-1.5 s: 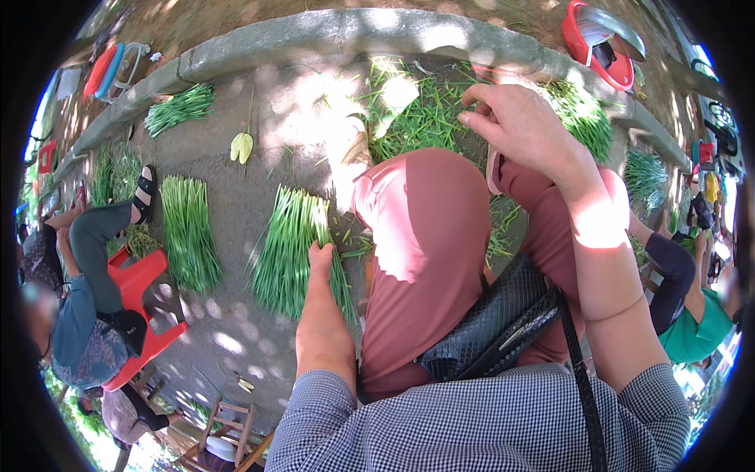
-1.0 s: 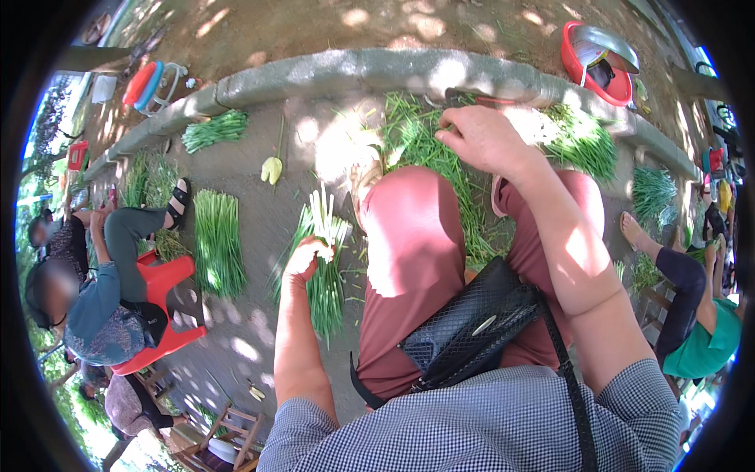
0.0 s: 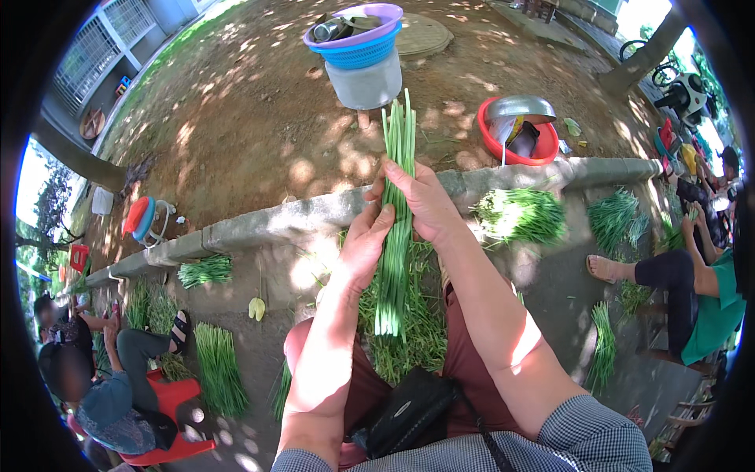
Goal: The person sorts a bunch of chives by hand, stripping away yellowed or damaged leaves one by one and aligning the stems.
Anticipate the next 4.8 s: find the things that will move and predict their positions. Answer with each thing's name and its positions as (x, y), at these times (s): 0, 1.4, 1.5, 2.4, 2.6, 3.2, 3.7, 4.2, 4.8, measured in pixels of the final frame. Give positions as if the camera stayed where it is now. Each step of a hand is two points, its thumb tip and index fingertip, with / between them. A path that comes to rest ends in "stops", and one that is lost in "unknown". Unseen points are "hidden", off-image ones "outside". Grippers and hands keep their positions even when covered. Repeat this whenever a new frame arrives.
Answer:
bunch of green chives: (396, 212) (359, 231) (366, 226) (364, 212) (361, 212) (355, 217) (325, 221) (353, 216) (361, 220)
left hand: (390, 204)/(399, 203) (295, 184)/(298, 180) (323, 194)/(348, 194) (377, 226)/(389, 225) (373, 222)/(379, 221) (362, 212)/(366, 210) (326, 209)/(331, 211) (367, 223)/(366, 222) (371, 225)/(373, 226)
right hand: (388, 161)/(382, 172) (335, 200)/(332, 210) (356, 172)/(347, 184) (386, 148)/(376, 151) (386, 147)/(375, 153) (395, 142)/(386, 155) (413, 140)/(407, 151) (400, 141)/(390, 157) (409, 138)/(401, 153)

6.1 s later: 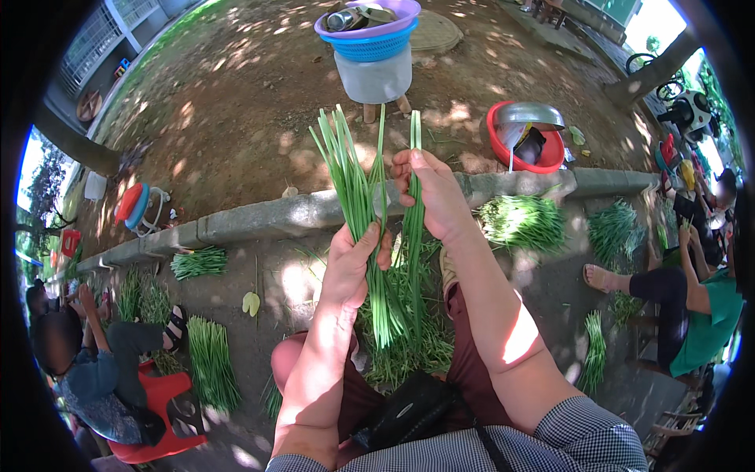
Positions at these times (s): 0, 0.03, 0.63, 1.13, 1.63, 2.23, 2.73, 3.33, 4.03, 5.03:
bunch of green chives: (367, 224) (368, 224) (383, 225) (345, 231) (336, 226) (387, 231) (379, 229) (334, 225) (385, 225) (382, 232)
left hand: (376, 223)/(381, 225) (377, 223)/(382, 225) (395, 229)/(399, 229) (349, 216)/(355, 215) (350, 225)/(354, 222) (395, 236)/(402, 238) (378, 225)/(390, 234) (338, 215)/(350, 223) (369, 219)/(396, 237) (360, 214)/(374, 210)
right hand: (415, 150)/(399, 163) (413, 151)/(397, 164) (412, 153)/(397, 164) (426, 147)/(415, 160) (434, 149)/(426, 157) (403, 157)/(390, 164) (401, 157)/(387, 170) (441, 149)/(448, 164) (387, 162)/(380, 171) (393, 163)/(396, 170)

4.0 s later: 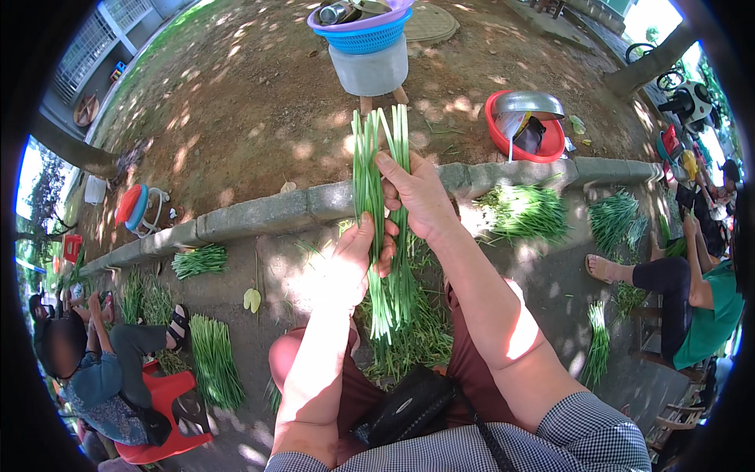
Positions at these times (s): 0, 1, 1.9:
bunch of green chives: (380, 218) (377, 225) (397, 224)
left hand: (364, 212)/(391, 230) (354, 207)/(368, 203) (269, 223)/(278, 223)
right hand: (380, 154)/(373, 163) (386, 155)/(390, 162) (412, 143)/(410, 148)

